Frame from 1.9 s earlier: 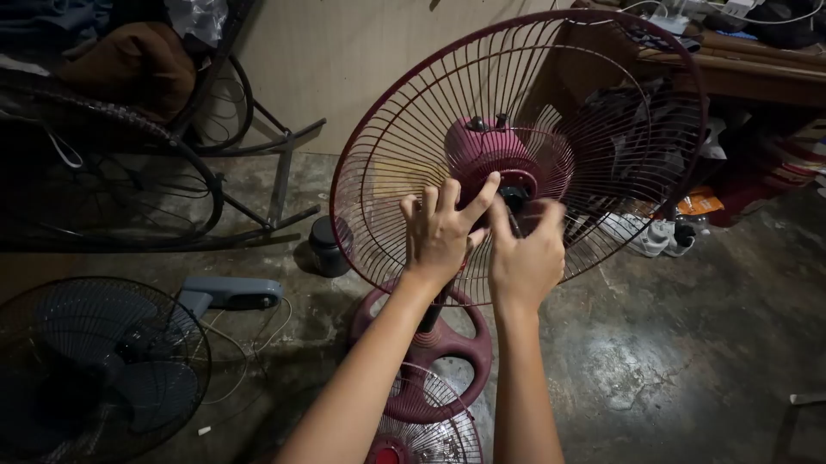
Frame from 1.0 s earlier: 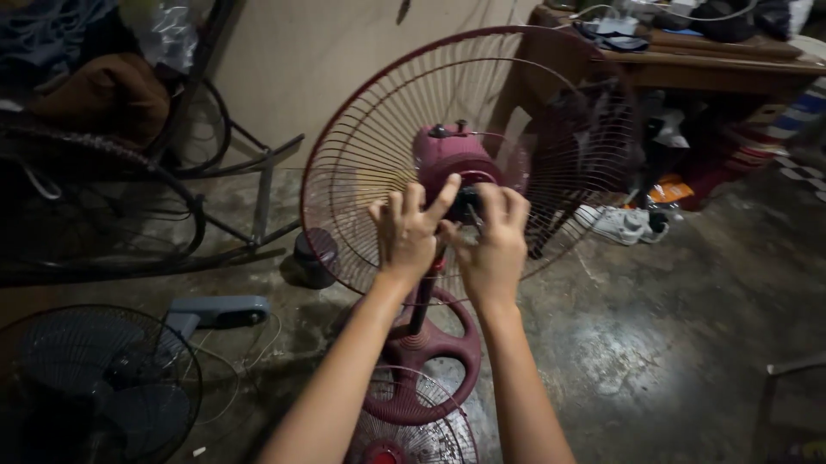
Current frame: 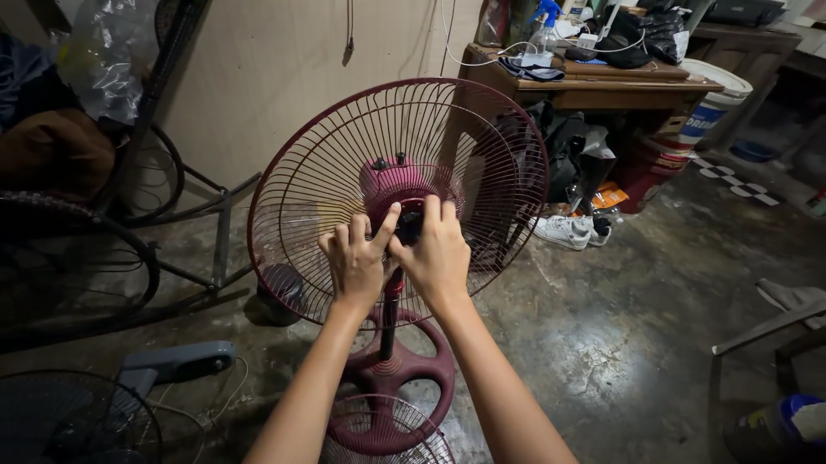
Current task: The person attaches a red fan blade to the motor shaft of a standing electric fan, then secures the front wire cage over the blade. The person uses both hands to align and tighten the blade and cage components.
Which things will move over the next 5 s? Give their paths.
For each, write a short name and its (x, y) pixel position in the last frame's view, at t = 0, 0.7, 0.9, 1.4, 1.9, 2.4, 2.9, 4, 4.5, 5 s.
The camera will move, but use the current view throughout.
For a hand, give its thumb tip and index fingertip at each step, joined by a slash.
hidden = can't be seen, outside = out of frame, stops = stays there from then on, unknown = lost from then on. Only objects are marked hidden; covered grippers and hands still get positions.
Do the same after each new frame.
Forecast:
right hand: (392, 238)/(425, 211) (397, 228)/(423, 215) (429, 214)/(427, 241) (409, 213)/(433, 217) (391, 236)/(409, 207) (398, 220)/(427, 222) (403, 219)/(429, 222) (426, 212)/(427, 248) (429, 212)/(423, 249) (436, 205)/(419, 251)

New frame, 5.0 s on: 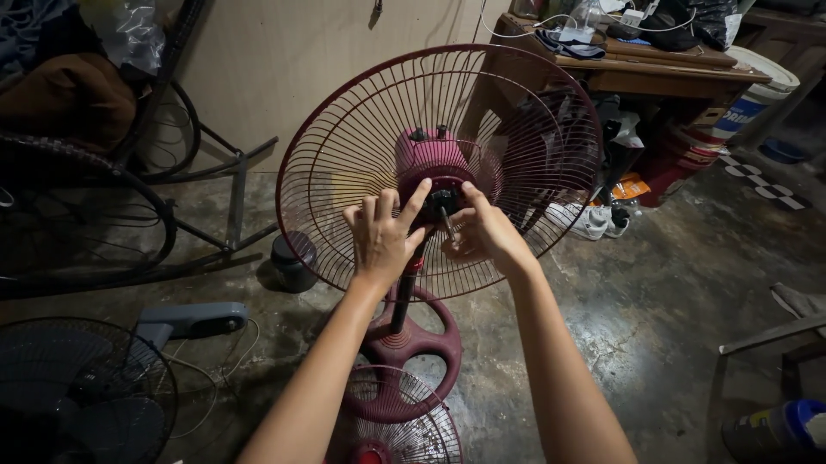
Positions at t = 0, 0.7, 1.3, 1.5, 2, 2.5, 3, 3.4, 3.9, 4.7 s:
red three-blade fan propeller: hidden outside outside outside (410, 425) (431, 393) (443, 351) (442, 330) (432, 307) (476, 312)
left hand: (428, 231)/(427, 182) (366, 351)/(374, 319) (372, 356)/(382, 320) (362, 377)/(376, 339) (361, 450)/(362, 396) (366, 444)/(388, 406) (384, 405)/(391, 373) (405, 386)/(403, 360) (386, 354)/(398, 385) (385, 335)/(427, 320)
right hand: (468, 181)/(445, 228) outside/(388, 453) outside (375, 462)/(379, 454) (411, 388)/(388, 394) (460, 349)/(425, 367) (495, 329)/(473, 325) (594, 311)/(583, 316) (449, 381)/(516, 308) (466, 346)/(505, 287)

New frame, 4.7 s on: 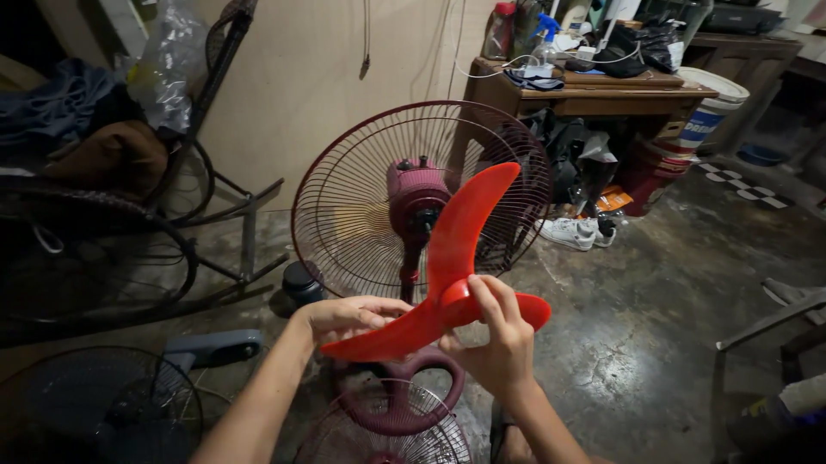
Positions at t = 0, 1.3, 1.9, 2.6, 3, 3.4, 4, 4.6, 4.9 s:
red three-blade fan propeller: (457, 303) (466, 244) (445, 266) (478, 236) (624, 263) (621, 272) (467, 295) (467, 292) (473, 287)
left hand: (386, 324)/(421, 317) (381, 305)/(403, 257) (331, 253)/(372, 247) (341, 277)/(372, 256) (357, 277)/(379, 261) (361, 276)/(380, 262) (378, 273)/(382, 268) (436, 252)/(442, 259) (435, 255)/(443, 258)
right hand: (451, 331)/(474, 278) (455, 264)/(484, 225) (425, 277)/(457, 243) (473, 250)/(492, 224) (659, 247)/(623, 213) (634, 242)/(609, 215) (453, 314)/(482, 277) (452, 308)/(480, 275) (456, 304)/(485, 272)

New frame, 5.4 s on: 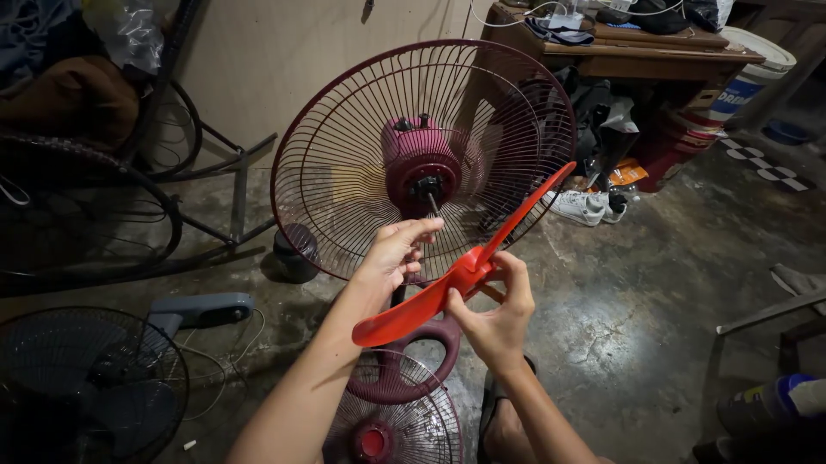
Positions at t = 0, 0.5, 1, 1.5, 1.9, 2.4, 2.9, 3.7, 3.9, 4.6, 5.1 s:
red three-blade fan propeller: (471, 272) (472, 270) (471, 267) (464, 259) (457, 246) (448, 231) (445, 228) (439, 225) (435, 219) (442, 226) (440, 226)
left hand: (435, 223)/(433, 230) (433, 225)/(442, 229) (429, 222)/(436, 230) (428, 221)/(439, 227) (411, 225)/(425, 232) (334, 272)/(307, 280) (309, 251)/(286, 230) (309, 243)/(304, 239) (308, 243)/(307, 234) (309, 241)/(309, 241) (312, 246)/(310, 240)
right hand: (452, 287)/(488, 253) (453, 286)/(489, 250) (451, 285)/(489, 248) (445, 277)/(481, 242) (435, 261)/(471, 230) (426, 245)/(464, 215) (424, 240)/(462, 210) (419, 236)/(456, 208) (415, 228)/(452, 203) (421, 239)/(459, 213) (420, 238)/(454, 212)

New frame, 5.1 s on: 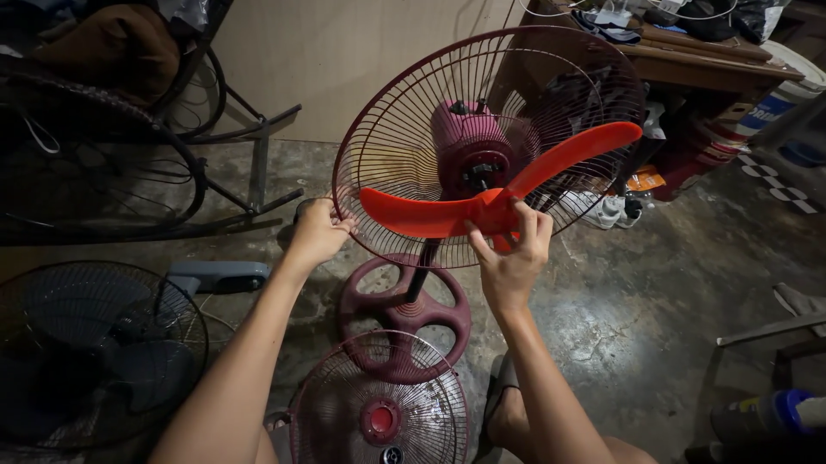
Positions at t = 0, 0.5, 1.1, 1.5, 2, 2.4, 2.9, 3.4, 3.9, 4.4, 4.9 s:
red three-blade fan propeller: (493, 211) (494, 207) (534, 252) (536, 248) (521, 243) (512, 227) (498, 218) (497, 217) (494, 202) (491, 208) (492, 208)
left hand: (351, 220)/(350, 214) (353, 221)/(354, 215) (459, 208)/(466, 210) (480, 211)/(490, 211) (485, 210)/(490, 215) (478, 238)/(486, 217) (465, 211)/(467, 211) (461, 209)/(467, 210) (410, 224)/(417, 219) (411, 228)/(415, 213) (405, 205)/(413, 190)
right hand: (471, 222)/(509, 199) (472, 217)/(509, 192) (512, 264)/(547, 238) (517, 264)/(555, 236) (508, 259)/(538, 230) (496, 249)/(533, 217) (482, 237)/(518, 205) (482, 234)/(517, 202) (477, 218)/(513, 188) (477, 223)/(509, 192) (478, 230)/(507, 198)

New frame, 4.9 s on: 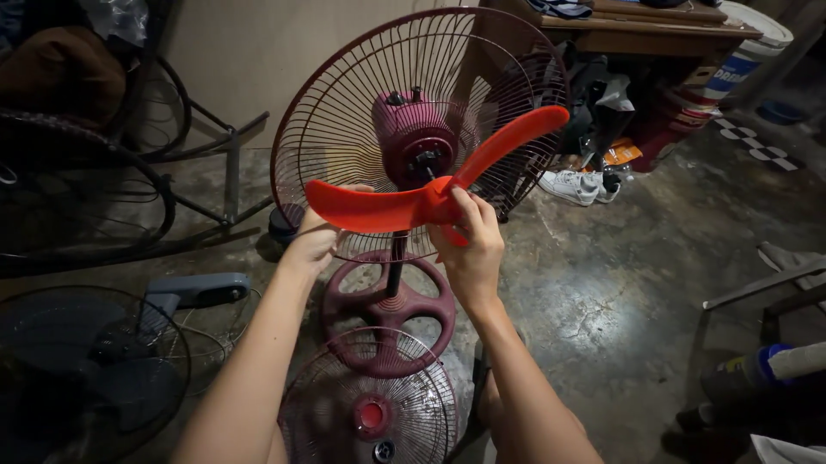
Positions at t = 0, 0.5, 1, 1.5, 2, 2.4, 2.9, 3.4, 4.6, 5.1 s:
red three-blade fan propeller: (443, 201) (447, 191) (458, 217) (563, 259) (573, 273) (523, 257) (491, 243) (462, 217) (458, 207) (448, 193)
left hand: (361, 207)/(368, 190) (348, 232)/(356, 206) (383, 223)/(387, 212) (444, 200)/(450, 210) (452, 207)/(459, 213) (448, 206)/(458, 208) (450, 206)/(460, 209) (445, 206)/(466, 206) (432, 198)/(452, 200) (393, 221)/(385, 229)
right hand: (433, 225)/(456, 189) (436, 211)/(458, 176) (449, 241)/(476, 203) (613, 260)/(567, 239) (626, 267)/(567, 240) (546, 253)/(538, 223) (484, 258)/(522, 230) (448, 234)/(481, 206) (444, 219)/(476, 193) (429, 202)/(461, 177)

